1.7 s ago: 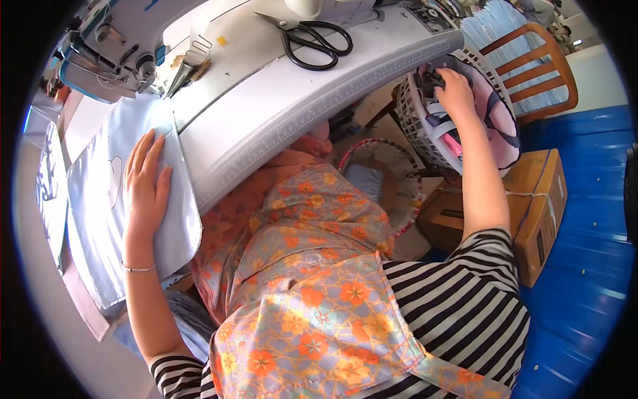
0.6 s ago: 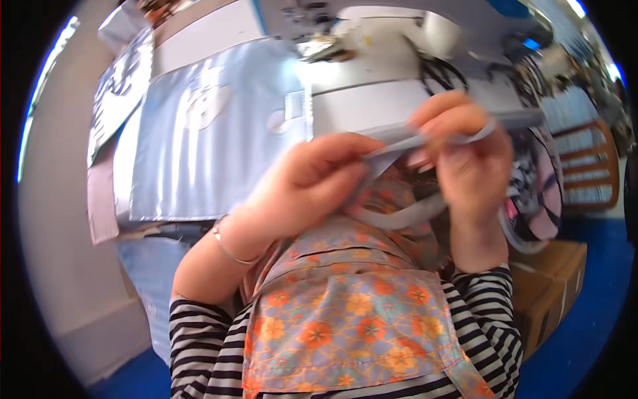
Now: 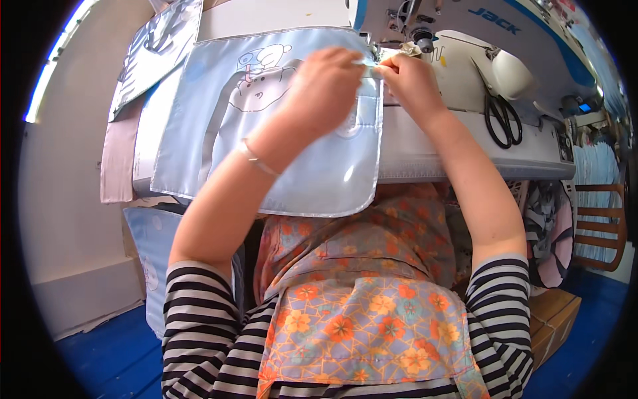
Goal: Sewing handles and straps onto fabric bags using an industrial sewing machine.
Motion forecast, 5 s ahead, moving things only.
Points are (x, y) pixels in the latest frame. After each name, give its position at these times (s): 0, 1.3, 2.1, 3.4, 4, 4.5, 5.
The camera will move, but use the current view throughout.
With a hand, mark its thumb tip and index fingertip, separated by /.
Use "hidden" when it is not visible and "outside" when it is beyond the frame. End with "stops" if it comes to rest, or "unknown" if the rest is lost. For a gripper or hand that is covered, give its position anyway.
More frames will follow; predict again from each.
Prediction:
light blue cartoon fabric panel: (269, 125) (291, 102) (278, 91) (280, 90) (284, 70) (269, 86) (290, 126)
gray webbing strap: (234, 85) (291, 54) (292, 115) (241, 78) (240, 59) stops
left hand: (340, 76)/(346, 64) (268, 69)/(273, 60) (285, 114)/(299, 72) (362, 104)/(374, 84) (283, 116)/(299, 87) (217, 161)/(229, 139) (322, 234)/(340, 212)
right hand: (380, 70)/(382, 66) (393, 97)/(381, 86) (345, 189)/(326, 163) (398, 98)/(383, 86) (395, 92)/(379, 77) (392, 93)/(376, 79) (396, 95)/(383, 82)

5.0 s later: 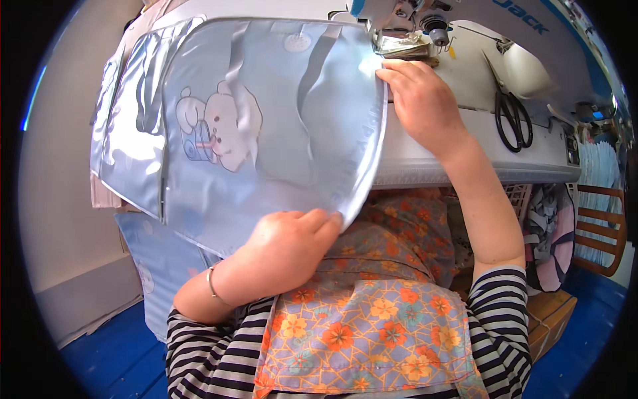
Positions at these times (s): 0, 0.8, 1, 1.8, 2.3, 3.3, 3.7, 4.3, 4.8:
light blue cartoon fabric panel: (274, 130) (268, 118) (277, 108) (257, 102) (262, 63) (259, 24) (259, 24) hidden hidden
gray webbing strap: (274, 165) (278, 64) (289, 105) hidden hidden hidden hidden hidden hidden
light blue cartoon fabric panel: (169, 264) (169, 264) (169, 264) (169, 264) (191, 286) (273, 183) (284, 175) (282, 133) (277, 86)
left hand: (316, 243)/(335, 220) (327, 99)/(325, 80) (292, 131)/(285, 109) (186, 234)/(187, 212) (160, 219)/(161, 217) (366, 73)/(371, 62) (369, 77)/(369, 54) (313, 250)/(318, 187) (247, 166)/(264, 125)
right hand: (396, 88)/(382, 73) (393, 144)/(381, 133) (392, 146)/(380, 136) (410, 103)/(389, 93) (387, 89)/(375, 76) (380, 148)/(370, 140) (398, 132)/(387, 120) (405, 154)/(386, 142) (402, 124)/(385, 113)

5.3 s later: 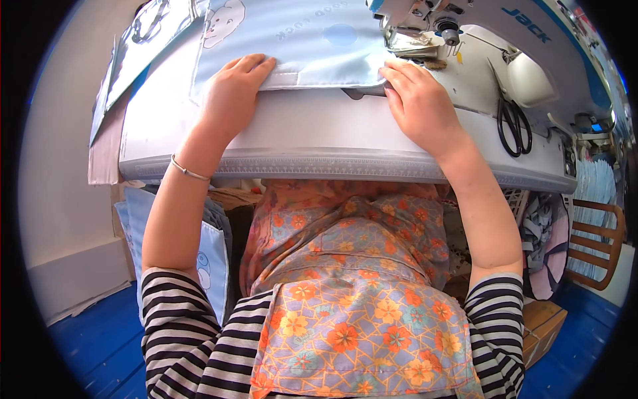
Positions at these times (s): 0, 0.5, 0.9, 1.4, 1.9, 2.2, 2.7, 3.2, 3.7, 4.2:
light blue cartoon fabric panel: (294, 40) (259, 98) (293, 99) (285, 103) (275, 95) (286, 112) (286, 112) (286, 112) (272, 112) (280, 99)
gray webbing strap: hidden hidden hidden (536, 231) (561, 255) (607, 244) (349, 86) (263, 51) (244, 42) (253, 37)
left hand: (252, 83)/(270, 60) (322, 179)/(325, 167) (358, 96)/(367, 71) (346, 88)/(360, 65) (343, 83)/(355, 64) (391, 123)/(424, 100) (178, 69)/(189, 68) (133, 60)/(126, 49) (375, 83)/(385, 68) (372, 73)/(383, 58)
right hand: (392, 90)/(383, 71) (389, 93)/(378, 72) (440, 126)/(437, 109) (530, 227)/(531, 224) (585, 241)/(583, 236) (589, 224)/(592, 213) (498, 159)/(501, 155) (404, 67)/(404, 72) (403, 70)/(396, 58) (402, 84)/(390, 69)

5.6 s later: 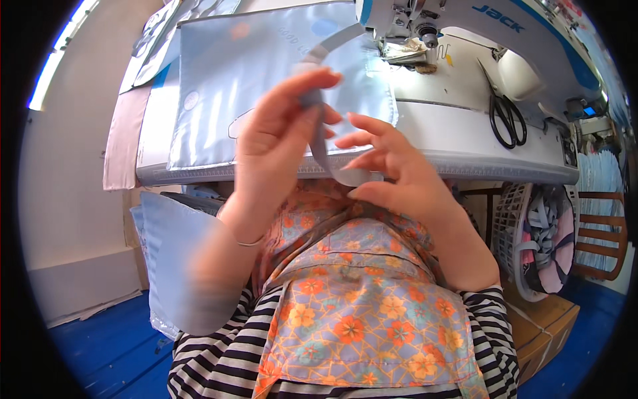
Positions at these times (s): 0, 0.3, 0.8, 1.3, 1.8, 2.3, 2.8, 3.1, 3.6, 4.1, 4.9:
light blue cartoon fabric panel: (274, 85) (274, 85) (274, 85) (282, 86) (291, 66) (288, 60) (269, 72) (273, 99) (285, 109) (288, 94) (290, 82)
gray webbing strap: (315, 110) (280, 126) (242, 95) (243, 75) (249, 57) (249, 45) stops
left hand: (318, 118)/(332, 76) (253, 95)/(258, 54) (237, 82)/(229, 56) (369, 122)/(381, 102) (365, 99)/(375, 79) (315, 107)/(320, 79) (223, 160)/(237, 141) (268, 205)/(283, 184) (349, 207)/(364, 193) (370, 175)/(373, 160) (336, 175)/(347, 149)
right hand: (348, 188)/(342, 122) (379, 168)/(363, 155) (404, 96)/(404, 99) (396, 100)/(398, 96) (402, 97)/(386, 80) (400, 88)/(383, 73) (398, 90)/(381, 74) (398, 89)/(382, 74) (401, 135)/(384, 117) (396, 153)/(386, 139) (398, 128)/(388, 119)

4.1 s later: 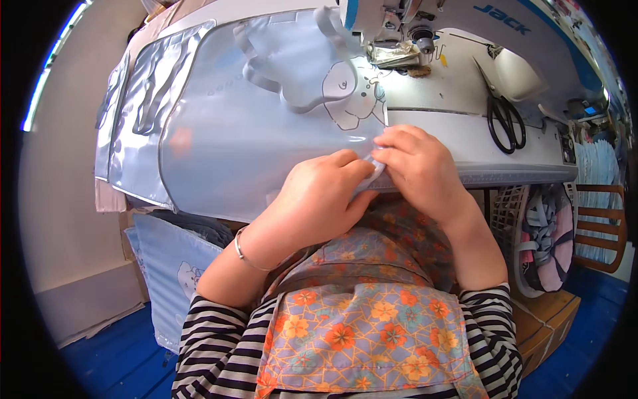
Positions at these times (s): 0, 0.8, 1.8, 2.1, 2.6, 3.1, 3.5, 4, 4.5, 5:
light blue cartoon fabric panel: (269, 115) (275, 93) (149, 57) stops
light blue cartoon fabric panel: (171, 274) (171, 274) (227, 230) (270, 184) (282, 177) (287, 155) (286, 123) (283, 75) (269, 65) (262, 131)
left hand: (362, 192)/(365, 175) (328, 191)/(337, 163) (281, 151)/(277, 144) (364, 70)/(368, 62) (373, 90)/(367, 75) (344, 166)/(349, 130) (284, 227)/(291, 176) (237, 141)/(256, 110) (257, 132)/(264, 111) (357, 198)/(348, 191)
right hand: (390, 165)/(379, 152) (391, 137)/(380, 128) (382, 121)/(373, 99) (367, 174)/(350, 161) (386, 152)/(374, 140) (398, 159)/(382, 146) (400, 152)/(384, 141) (391, 120)/(379, 109) (381, 103)/(369, 82) (384, 107)/(367, 95)

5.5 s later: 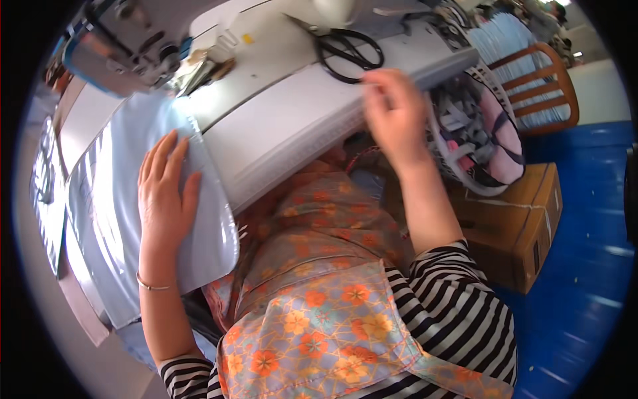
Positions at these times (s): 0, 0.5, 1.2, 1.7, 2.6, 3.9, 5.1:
light blue cartoon fabric panel: (150, 209) (146, 210) (149, 210) (149, 210) (139, 211) (97, 198) (116, 181)
gray webbing strap: hidden (467, 96) (134, 158) (127, 168) (99, 175) (144, 210) (92, 191)
left hand: (190, 174)/(182, 141) (196, 181)/(196, 149) (52, 247)/(56, 240) (92, 181)/(81, 168) (178, 121)/(177, 96) (141, 221)/(132, 187) (193, 133)/(192, 113)
right hand: (369, 93)/(366, 80) (462, 101)/(465, 97) (280, 104)/(282, 102) (203, 88)/(212, 89) (215, 115)/(197, 112) (215, 233)/(186, 213) (218, 105)/(198, 101)

